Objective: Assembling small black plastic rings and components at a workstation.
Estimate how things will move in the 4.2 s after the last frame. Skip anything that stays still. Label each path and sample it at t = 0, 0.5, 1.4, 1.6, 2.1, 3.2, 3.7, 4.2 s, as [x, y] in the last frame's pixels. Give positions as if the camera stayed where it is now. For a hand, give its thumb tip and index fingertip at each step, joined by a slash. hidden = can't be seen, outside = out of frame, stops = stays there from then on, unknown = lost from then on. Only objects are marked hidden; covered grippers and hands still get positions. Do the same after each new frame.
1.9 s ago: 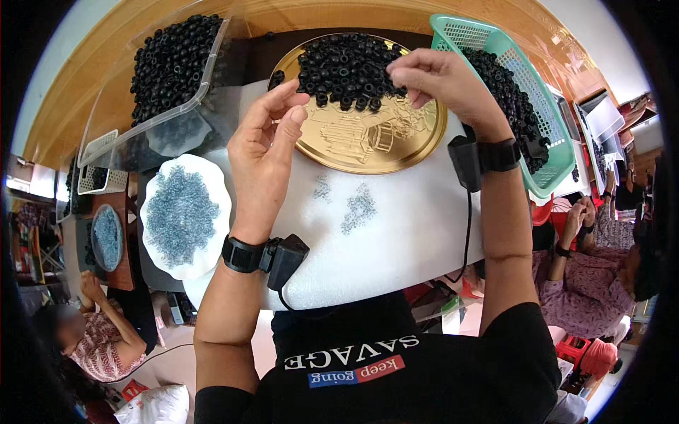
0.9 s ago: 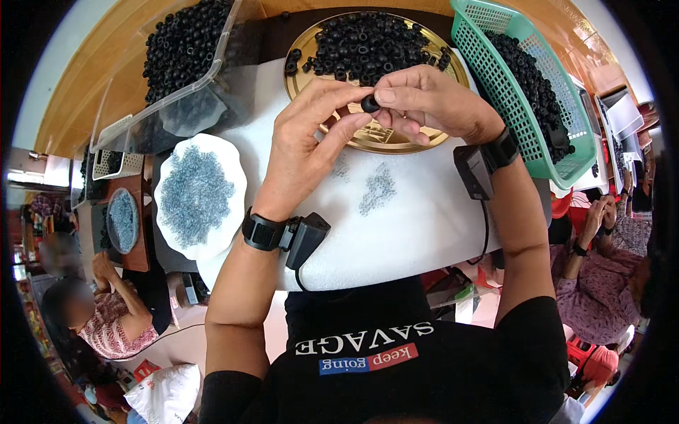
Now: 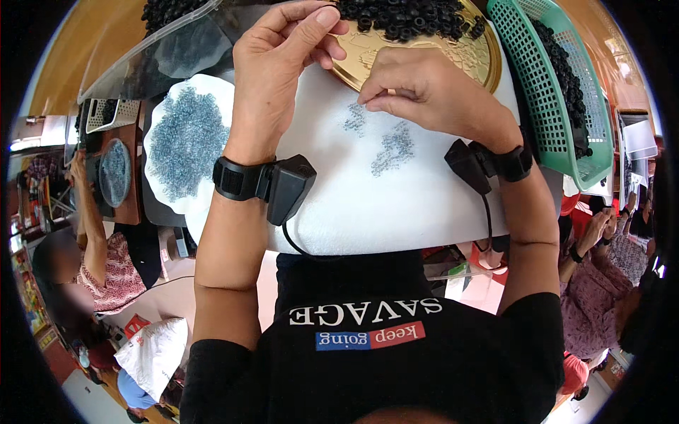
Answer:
black rounded plastic housing: hidden hidden hidden hidden hidden [382, 44] [381, 44] [351, 12]
tiny clear bluish lens: hidden hidden hidden hidden [364, 100] [391, 50] hidden hidden
left hand: [322, 16]/[332, 6] [322, 8]/[324, 7] [327, 9]/[334, 9] [327, 11]/[335, 12] [339, 30]/[353, 18] [380, 63]/[389, 52] [381, 64]/[390, 52] [337, 31]/[350, 23]
right hand: [376, 107]/[369, 95] [379, 101]/[370, 96] [375, 133]/[371, 129] [371, 132]/[369, 130] [375, 101]/[361, 94] [401, 43]/[390, 33] [394, 40]/[389, 34] [424, 33]/[417, 24]

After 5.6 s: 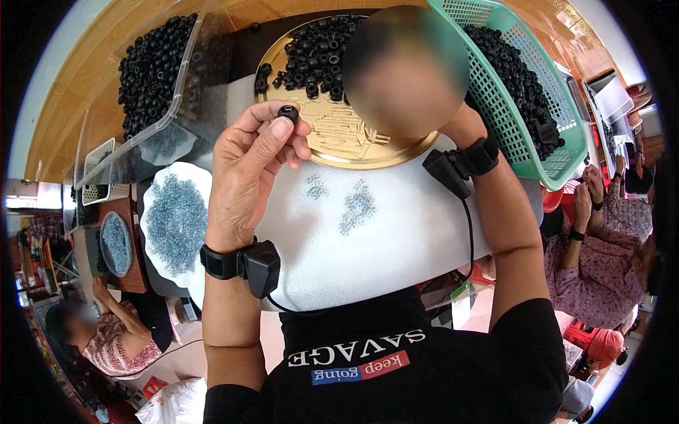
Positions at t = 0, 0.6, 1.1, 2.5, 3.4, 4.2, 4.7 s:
black rounded plastic housing: [287, 114] [288, 116] [290, 117] [319, 132] [315, 125] [314, 121] [322, 125]
small black plastic ring insert: hidden hidden hidden [345, 95] [334, 95] [340, 100] [339, 112]
left hand: [283, 121]/[295, 109] [283, 123]/[296, 111] [286, 123]/[299, 112] [313, 140]/[325, 124] [315, 138]/[321, 115] [310, 129]/[320, 117] [321, 134]/[325, 119]
right hand: [374, 89]/[370, 84] [392, 95]/[382, 85] [392, 117]/[387, 106] [357, 103]/[335, 87] [343, 107]/[335, 92] [355, 91]/[331, 88] [346, 110]/[337, 103]

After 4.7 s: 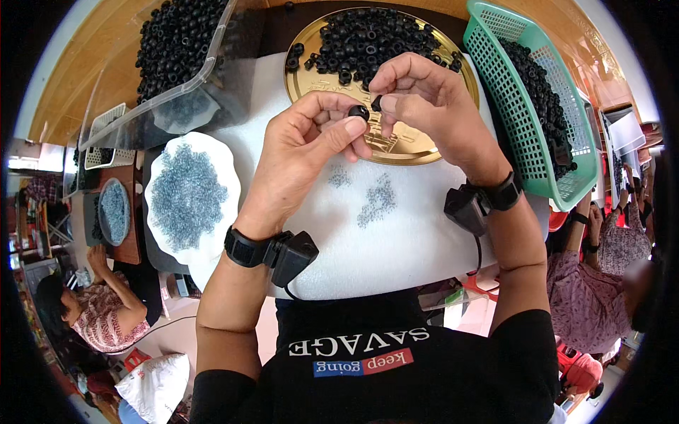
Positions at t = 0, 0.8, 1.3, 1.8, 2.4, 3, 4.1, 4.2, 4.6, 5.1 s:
black rounded plastic housing: [359, 113] [356, 120] [363, 133] [372, 148] [370, 130] [361, 123] [362, 123] [362, 126] [371, 133] [357, 129]
small black plastic ring insert: [378, 104] [362, 119] hidden hidden [380, 129] hidden hidden hidden [382, 132] [372, 117]
left hand: [357, 122]/[361, 108] [359, 128]/[360, 115] [362, 140]/[370, 130] [369, 155]/[377, 140] [371, 148]/[383, 116] [363, 137]/[373, 99] [381, 142]/[387, 111] [379, 140]/[385, 111] [363, 139]/[377, 113] [368, 146]/[374, 118]
right hand: [385, 103]/[377, 95] [374, 125]/[377, 112] [377, 137]/[381, 122] [385, 155]/[363, 150] [394, 123]/[355, 131] [385, 107]/[347, 119] [389, 117]/[347, 128] [391, 115]/[350, 128] [395, 122]/[355, 133] [379, 122]/[346, 120]

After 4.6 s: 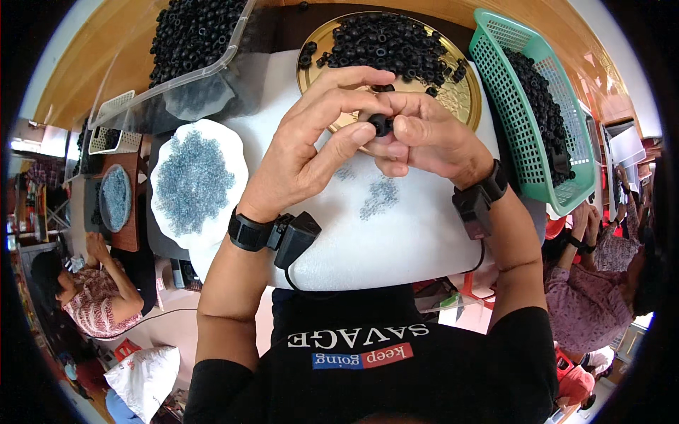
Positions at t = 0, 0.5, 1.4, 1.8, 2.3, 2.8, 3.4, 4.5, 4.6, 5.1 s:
black rounded plastic housing: [379, 125] [366, 121] [354, 92] [344, 90] [362, 107] [363, 112] [368, 113] [368, 108] [364, 107] [368, 111]
small black plastic ring insert: [389, 125] [380, 112] [366, 91] hidden hidden hidden hidden [384, 108] [380, 107] [385, 111]
left hand: [371, 130]/[385, 107] [376, 138]/[382, 112] [350, 102]/[353, 79] [345, 96]/[346, 90] [362, 109]/[363, 110] [357, 108]/[368, 119] [364, 111]/[371, 119] [373, 129]/[373, 100] [371, 127]/[372, 96] [374, 134]/[378, 97]
right hand: [402, 116]/[364, 125] [387, 115]/[356, 113] [371, 102]/[360, 92] [378, 91]/[378, 95] [366, 102]/[389, 110] [363, 104]/[384, 108] [367, 102]/[388, 112] [406, 80]/[382, 122] [407, 76]/[368, 112] [397, 82]/[352, 107]

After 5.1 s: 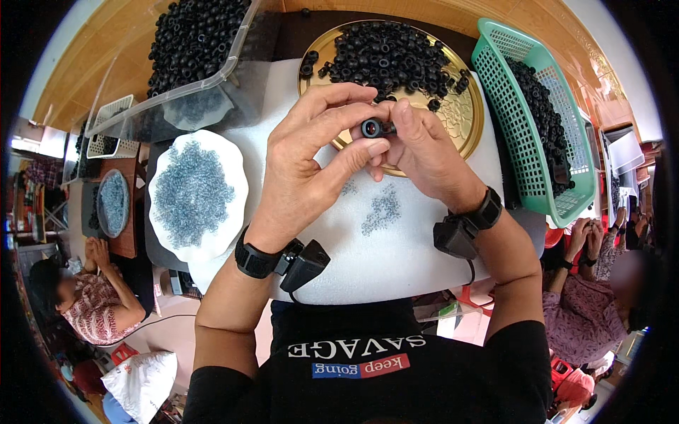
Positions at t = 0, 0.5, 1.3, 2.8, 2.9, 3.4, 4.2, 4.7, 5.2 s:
black rounded plastic housing: [372, 128] [366, 118] [372, 127] [383, 141] [381, 145] [374, 133] [379, 133] [373, 129] [368, 133]
small black plastic ring insert: [389, 128] [388, 127] [385, 126] [395, 141] [392, 143] hidden hidden hidden hidden
left hand: [378, 152]/[383, 114] [372, 134]/[371, 106] [373, 140]/[385, 106] [391, 158]/[406, 121] [387, 158]/[402, 121] [389, 149]/[398, 110] [382, 146]/[390, 118] [380, 137]/[386, 127] [380, 144]/[388, 122]
right hand: [403, 98]/[356, 123] [379, 107]/[383, 123] [388, 116]/[373, 129] [397, 133]/[370, 153] [396, 127]/[365, 149] [392, 106]/[368, 139] [398, 99]/[361, 134] [391, 93]/[374, 144] [389, 105]/[370, 150]

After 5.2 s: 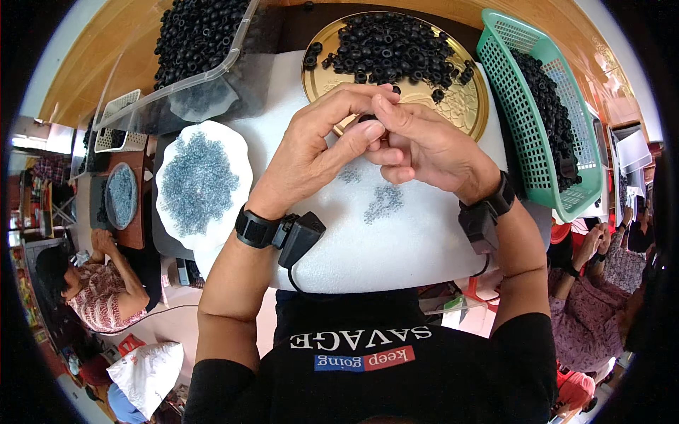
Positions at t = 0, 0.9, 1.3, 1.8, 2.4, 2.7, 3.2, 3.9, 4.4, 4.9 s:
black rounded plastic housing: [367, 120] [371, 112] [369, 114] [362, 112] [361, 113] [361, 100] [369, 102] [366, 117] [378, 131] hidden
left hand: [379, 131]/[388, 109] [370, 120]/[376, 96] [370, 125]/[377, 101] [390, 126]/[375, 87] [390, 130]/[380, 85] [386, 114]/[375, 72] [371, 117]/[373, 90] [370, 126]/[371, 114] [370, 126]/[380, 123] [377, 129]/[384, 121]
right hand: [387, 92]/[369, 137] [396, 75]/[367, 122] [390, 83]/[369, 124] [367, 115]/[349, 121] [363, 127]/[351, 117] [370, 104]/[353, 105] [395, 75]/[353, 109] [376, 111]/[386, 107] [373, 122]/[400, 120] [370, 119]/[394, 119]

